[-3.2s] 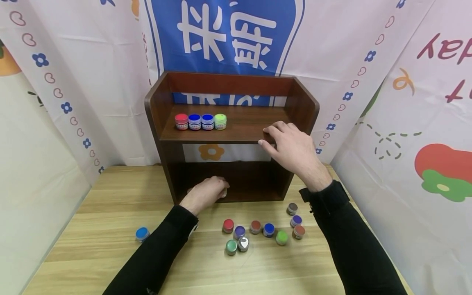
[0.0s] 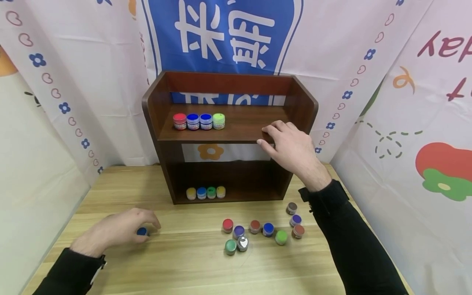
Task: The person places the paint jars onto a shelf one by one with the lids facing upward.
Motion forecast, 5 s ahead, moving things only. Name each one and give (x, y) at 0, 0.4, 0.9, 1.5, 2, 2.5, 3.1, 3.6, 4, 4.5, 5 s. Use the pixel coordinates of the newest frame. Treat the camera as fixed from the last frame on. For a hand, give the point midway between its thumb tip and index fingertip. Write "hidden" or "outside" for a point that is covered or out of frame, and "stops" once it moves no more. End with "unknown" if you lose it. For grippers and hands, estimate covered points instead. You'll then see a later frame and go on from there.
light blue-lidded paint jar: (142, 233) (143, 234) (145, 234) (164, 226) (180, 221) (189, 217) (190, 217) (190, 220) (193, 217) (205, 210) (219, 202)
left hand: (148, 235) (139, 239) (142, 239) (164, 230) (179, 223) (183, 219) (189, 215) (189, 223) (192, 220) (203, 212) (217, 206)

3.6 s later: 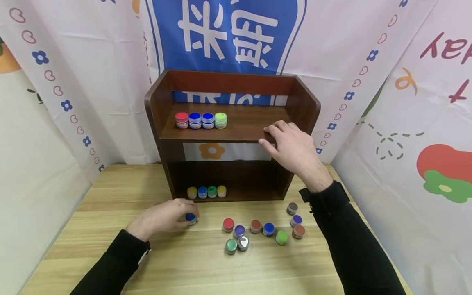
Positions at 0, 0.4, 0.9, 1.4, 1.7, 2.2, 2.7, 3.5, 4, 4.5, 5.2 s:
light blue-lidded paint jar: (191, 219) (194, 216) (206, 209) (220, 201) (226, 196) (233, 190) stops
left hand: (190, 222) (193, 219) (204, 211) (218, 205) (224, 200) (231, 192) (232, 191) (229, 193) (228, 192) (224, 188) (217, 171)

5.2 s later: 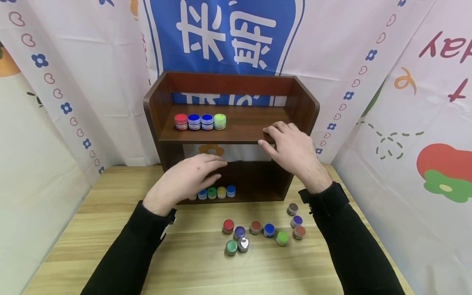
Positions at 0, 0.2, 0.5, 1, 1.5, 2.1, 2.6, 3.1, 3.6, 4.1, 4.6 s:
red-lidded paint jar: (229, 226) (229, 226) (229, 226) (229, 226) (229, 226) (229, 226) (229, 226) (229, 226) (227, 227) (231, 217) (237, 203)
left hand: (217, 172) (214, 164) (205, 146) (198, 137) stops
right hand: (256, 137) (256, 137) (256, 137) (256, 137) (256, 138) (237, 160) (217, 195) (213, 216) (217, 229) (221, 220) (227, 206)

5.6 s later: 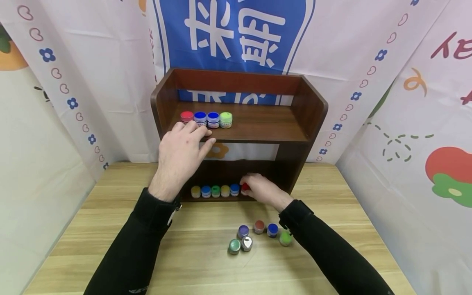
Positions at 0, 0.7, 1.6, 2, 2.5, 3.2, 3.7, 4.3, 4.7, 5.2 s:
reddish-brown-lidded paint jar: (259, 226) (259, 226) (259, 226) (259, 226) (259, 226) (257, 224) (256, 214) (255, 198) (254, 191) (253, 190)
right hand: (236, 190) (234, 189) (242, 209) (247, 222) (250, 228) (248, 227) (247, 215) (247, 198) (246, 190) (245, 189)

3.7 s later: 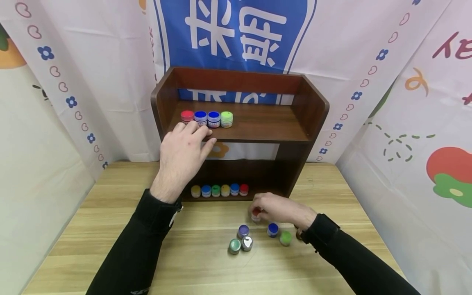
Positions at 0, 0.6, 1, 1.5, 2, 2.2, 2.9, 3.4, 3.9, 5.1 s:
reddish-brown-lidded paint jar: (256, 214) (255, 198) (254, 191) stops
dark blue-lidded paint jar: (273, 229) (273, 229) (273, 229) (273, 229) (273, 229) (273, 229) (273, 229) (273, 229) (272, 229) (269, 214)
right hand: (247, 215) (247, 198) (247, 190) (245, 189) (244, 188) (246, 188) (256, 200) (262, 213) (261, 225) (258, 215)

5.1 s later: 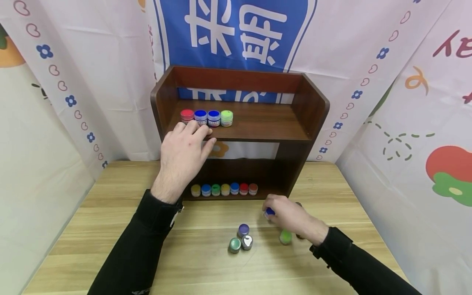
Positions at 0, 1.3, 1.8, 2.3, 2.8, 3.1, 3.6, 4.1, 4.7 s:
dark blue-lidded paint jar: (269, 213) (267, 216) (268, 215) (267, 207) (265, 195) (265, 191) stops
right hand: (258, 214) (255, 217) (256, 216) (257, 208) (256, 195) (255, 190) stops

